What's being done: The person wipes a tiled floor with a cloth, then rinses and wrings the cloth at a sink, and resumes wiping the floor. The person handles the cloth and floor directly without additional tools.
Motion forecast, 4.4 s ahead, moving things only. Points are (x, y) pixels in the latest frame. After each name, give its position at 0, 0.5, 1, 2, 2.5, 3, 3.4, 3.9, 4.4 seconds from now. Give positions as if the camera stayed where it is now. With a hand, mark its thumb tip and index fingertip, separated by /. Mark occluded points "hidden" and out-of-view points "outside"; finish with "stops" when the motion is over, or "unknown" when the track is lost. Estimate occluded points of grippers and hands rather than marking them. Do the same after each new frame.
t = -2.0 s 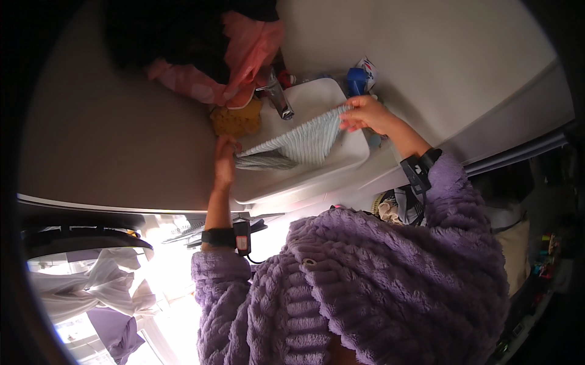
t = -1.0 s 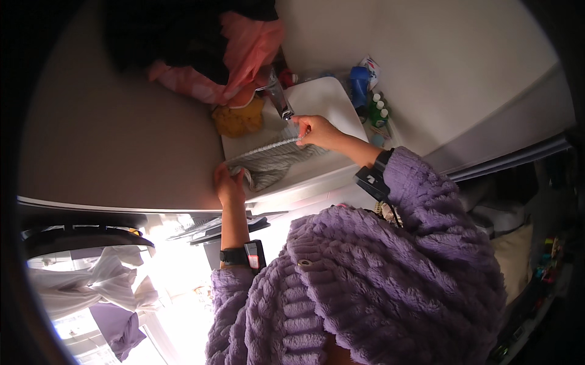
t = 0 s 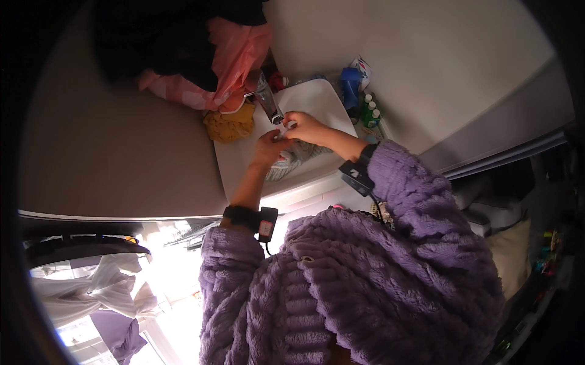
gray ribbed cloth: (292, 156) (286, 156) (287, 138) (266, 158) (283, 140) (289, 146) (289, 153) (301, 141) (287, 125)
left hand: (292, 143)/(286, 136) (266, 137)/(274, 140) (219, 134)/(219, 126) (215, 170)/(218, 167) (230, 145)/(231, 143) (264, 131)/(267, 131) (279, 135)/(278, 131) (287, 149)/(284, 142) (284, 152)/(285, 153)
right hand: (285, 137)/(282, 132) (286, 148)/(282, 135) (321, 112)/(306, 103) (293, 144)/(295, 134) (327, 108)/(332, 101) (291, 144)/(288, 132) (275, 146)/(270, 130) (298, 132)/(291, 124) (278, 103)/(268, 96)

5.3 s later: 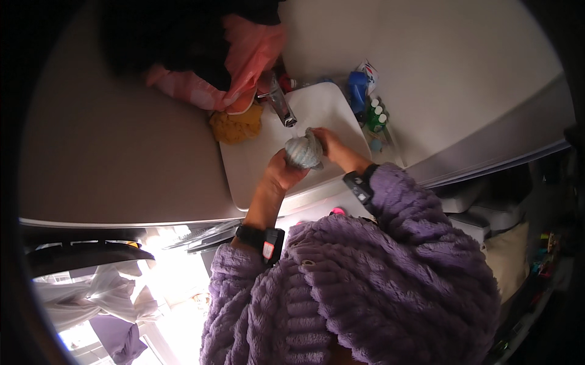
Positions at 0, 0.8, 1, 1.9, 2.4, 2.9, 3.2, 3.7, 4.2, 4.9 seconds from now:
gray ribbed cloth: (303, 151) (288, 164) (289, 168) (286, 153) (286, 155) (278, 151) (270, 152) (274, 156) (286, 156) (298, 162)
left hand: (289, 146)/(302, 141) (293, 179)/(275, 158) (280, 138)/(265, 133) (268, 139)/(289, 142) (273, 144)/(270, 146) (263, 143)/(256, 141) (255, 143)/(268, 142) (275, 148)/(272, 144) (308, 170)/(312, 168) (326, 178)/(327, 175)
right hand: (310, 127)/(306, 133) (279, 150)/(279, 157) (285, 144)/(290, 143) (288, 142)/(295, 138) (286, 140)/(282, 143) (278, 130)/(273, 142) (267, 144)/(273, 138) (271, 143)/(265, 148) (304, 166)/(280, 161) (287, 163)/(291, 166)

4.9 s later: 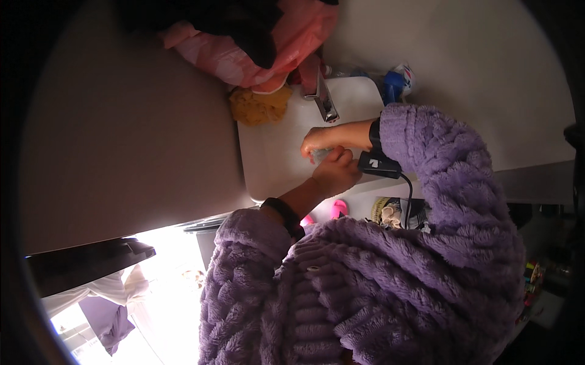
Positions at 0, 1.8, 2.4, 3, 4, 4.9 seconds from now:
gray ribbed cloth: (321, 156) (323, 157) (320, 152) (304, 153) (187, 308) (204, 301)
left hand: (349, 179)/(350, 176) (347, 180)/(356, 168) (312, 168)/(301, 150) (298, 173)/(285, 162) (205, 310)/(204, 309) (220, 337)/(219, 339)
right hand: (307, 154)/(310, 157) (305, 155)/(311, 156) (321, 125)/(318, 136) (332, 139)/(325, 143) (183, 295)/(179, 298) (174, 271)/(179, 267)

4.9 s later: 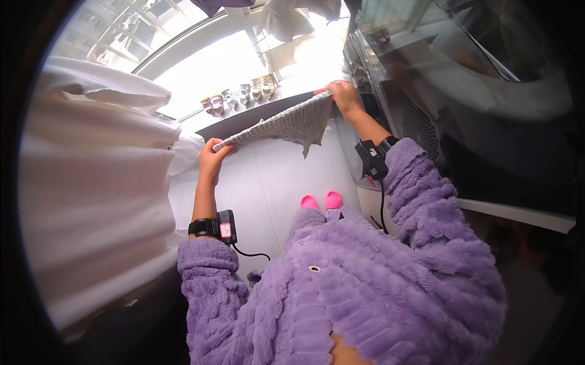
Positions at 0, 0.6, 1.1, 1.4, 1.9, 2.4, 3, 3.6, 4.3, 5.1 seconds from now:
gray ribbed cloth: (288, 125) (285, 144) (270, 115) (263, 118) (266, 110) (281, 122) (305, 123) (320, 143) (325, 135) (329, 136)
left hand: (231, 145)/(226, 144) (235, 145)/(253, 149) (216, 133)/(223, 132) (217, 131)/(222, 132) (214, 130)/(218, 132) (260, 145)/(245, 130) (242, 183)/(241, 180) (240, 201)/(238, 199) (241, 228)/(240, 228) (242, 224)/(241, 224)
right hand: (326, 85)/(326, 89) (311, 102)/(309, 106) (310, 88)/(312, 95) (309, 88)/(311, 95) (318, 86)/(319, 87) (308, 109)/(309, 95) (313, 123)/(302, 118) (321, 152)/(321, 142) (316, 127)/(318, 119) (326, 147)/(329, 139)

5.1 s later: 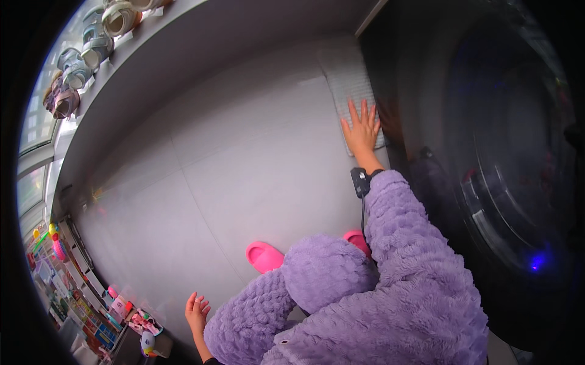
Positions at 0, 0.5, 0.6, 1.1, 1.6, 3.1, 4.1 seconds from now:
gray ribbed cloth: (353, 99) (347, 92) (346, 93) (353, 87) (353, 88) (359, 109) (359, 109)
left hand: (197, 300)/(195, 293) (202, 308)/(200, 303) (205, 311)/(203, 305) (204, 305)/(201, 299) (201, 297)/(199, 291) outside/(214, 341) outside
right hand: (343, 120)/(350, 101) (332, 67)/(339, 53) (331, 63)/(339, 48) (342, 102)/(352, 87) (346, 118)/(356, 99) unknown

